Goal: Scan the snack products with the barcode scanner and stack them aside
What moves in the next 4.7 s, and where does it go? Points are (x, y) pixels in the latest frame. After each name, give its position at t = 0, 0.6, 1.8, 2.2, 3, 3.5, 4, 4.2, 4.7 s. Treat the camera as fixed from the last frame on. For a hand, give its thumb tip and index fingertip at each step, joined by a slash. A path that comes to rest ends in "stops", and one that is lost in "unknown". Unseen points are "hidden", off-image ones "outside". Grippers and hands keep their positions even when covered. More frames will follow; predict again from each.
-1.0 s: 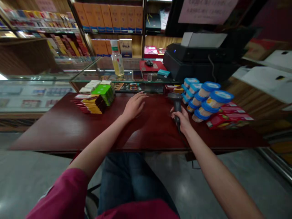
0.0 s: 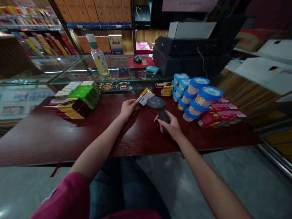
black barcode scanner: (159, 109) (158, 111) (120, 113) (155, 103) (174, 103) (156, 107) (156, 108) (150, 109) (106, 120)
maroon and yellow snack packet: (145, 97) (133, 108) (67, 128) (67, 127) (67, 127) (67, 127) (67, 127) (67, 127) hidden
maroon and yellow snack packet: (163, 85) (163, 85) (163, 85) (163, 85) (163, 84) (143, 95) (134, 102) (109, 110) (68, 127)
left hand: (139, 100)/(140, 100) (126, 111)/(129, 108) (69, 136)/(75, 126) (118, 120)/(122, 112) (155, 86)/(157, 84) (139, 99)/(140, 98) (129, 106)/(130, 104) (98, 118)/(102, 113) (49, 136)/(60, 128)
right hand: (157, 119)/(158, 116) (155, 120)/(157, 118) (119, 119)/(121, 119) (151, 115)/(154, 106) (168, 110)/(170, 107) (154, 117)/(156, 113) (154, 117)/(156, 115) (147, 119)/(149, 115) (104, 130)/(108, 126)

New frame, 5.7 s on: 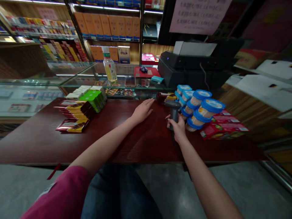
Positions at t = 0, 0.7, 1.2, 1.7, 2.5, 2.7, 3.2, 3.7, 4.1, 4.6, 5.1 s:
black barcode scanner: (174, 111) (172, 111) (165, 114) (156, 116) (98, 125) (106, 121) (166, 111) (179, 112) (173, 112) (162, 115) (149, 119)
maroon and yellow snack packet: (166, 94) (157, 95) (151, 103) (118, 115) (74, 124) (72, 125) stops
maroon and yellow snack packet: hidden (167, 95) (167, 95) (167, 95) (167, 95) (167, 95) (167, 95) (168, 95) (157, 95) (148, 104) (115, 110)
left hand: (151, 110)/(156, 100) (151, 100)/(152, 98) (146, 106)/(148, 104) (107, 121)/(111, 116) (59, 134)/(68, 125) (57, 135)/(65, 122) (131, 119)/(139, 111) (162, 102)/(167, 95) (151, 99)/(152, 97) (144, 107)/(144, 105) (106, 118)/(108, 114)
right hand: (168, 119)/(172, 116) (167, 119)/(169, 117) (160, 121)/(162, 117) (153, 123)/(155, 121) (95, 132)/(99, 129) (103, 131)/(107, 126) (163, 122)/(164, 116) (173, 119)/(174, 115) (170, 119)/(170, 117) (160, 123)/(160, 120) (148, 125)/(148, 126)

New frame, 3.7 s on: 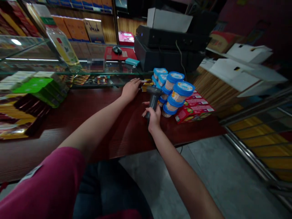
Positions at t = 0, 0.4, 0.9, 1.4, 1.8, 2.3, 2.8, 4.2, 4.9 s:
black barcode scanner: (154, 99) (147, 99) (133, 104) (116, 110) (42, 130) (84, 112) (153, 96) (138, 99) (69, 118)
maroon and yellow snack packet: (146, 82) (132, 81) (123, 92) (72, 103) outside outside outside outside hidden
maroon and yellow snack packet: hidden (144, 82) (144, 82) (144, 82) (144, 82) (144, 82) (144, 82) (125, 87) (14, 127)
left hand: (138, 89)/(143, 81) (124, 87)/(125, 84) (116, 96)/(117, 95) (57, 115)/(61, 110) outside outside (118, 105)/(121, 94) (120, 91)/(120, 90) outside
right hand: (147, 108)/(150, 103) (143, 107)/(144, 106) (131, 114)/(133, 110) (115, 118)/(117, 118) (39, 140)/(53, 138) (82, 121)/(89, 120) (146, 103)/(151, 100) (134, 109)/(138, 106) (62, 128)/(73, 123)

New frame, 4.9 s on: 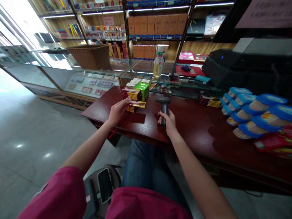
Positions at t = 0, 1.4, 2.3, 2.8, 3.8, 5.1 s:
black barcode scanner: (164, 108) (230, 115) (215, 116) (217, 116) (165, 107) (227, 109)
maroon and yellow snack packet: (136, 104) (129, 102) (129, 102) (129, 102) hidden hidden
maroon and yellow snack packet: (211, 98) (211, 98) (196, 105) (196, 106) (130, 104) (128, 102)
left hand: (129, 105)/(132, 102) (200, 105)/(209, 96) (190, 100)/(190, 99) (188, 101)/(190, 100) (120, 107)/(125, 102) (201, 103)/(209, 97)
right hand: (160, 112)/(163, 111) (220, 119)/(226, 118) (210, 123)/(212, 120) (212, 123)/(213, 120) (161, 114)/(163, 113) (216, 118)/(221, 112)

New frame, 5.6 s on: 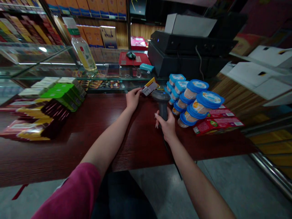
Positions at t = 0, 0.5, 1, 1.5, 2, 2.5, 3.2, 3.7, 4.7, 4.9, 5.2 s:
black barcode scanner: (162, 104) (147, 109) (127, 116) (77, 130) (86, 124) (124, 114) (165, 104) (153, 108) (59, 133) (53, 134) (87, 125)
maroon and yellow snack packet: (149, 87) (146, 89) (103, 107) (14, 132) (21, 129) (21, 129) (21, 129) (21, 129) hidden hidden hidden
maroon and yellow snack packet: hidden hidden (149, 95) (149, 95) (149, 95) (149, 95) (148, 91) (140, 97) (14, 132) (19, 128) (21, 127)
left hand: (141, 90)/(143, 88) (139, 94)/(140, 91) (93, 118)/(97, 112) outside/(7, 135) (12, 140)/(21, 123) (130, 111)/(133, 98) (140, 95)/(143, 93) (135, 98)/(138, 97) outside/(3, 133) outside/(8, 130) (6, 144)/(16, 125)

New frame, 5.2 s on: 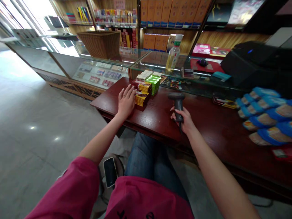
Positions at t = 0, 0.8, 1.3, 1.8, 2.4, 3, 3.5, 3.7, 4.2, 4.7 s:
black barcode scanner: (178, 104) (248, 112) (246, 111) (235, 109) (222, 109) (168, 104) (213, 110) (239, 115) (249, 115) (239, 112)
maroon and yellow snack packet: (225, 101) (225, 101) (222, 95) (211, 95) (195, 96) (139, 93) stops
maroon and yellow snack packet: hidden hidden hidden hidden (228, 102) (228, 102) (228, 102) (228, 102) (229, 101) (218, 96)
left hand: (134, 99)/(139, 91) (215, 104)/(221, 99) (213, 97)/(214, 97) unknown
right hand: (175, 110)/(176, 108) (231, 118)/(239, 115) (234, 116)/(237, 115) (226, 114)/(227, 114) (215, 114)/(214, 116) (166, 107)/(167, 109) (208, 117)/(209, 115) (229, 121)/(233, 118) (237, 121)/(241, 119) (230, 121)/(233, 118)

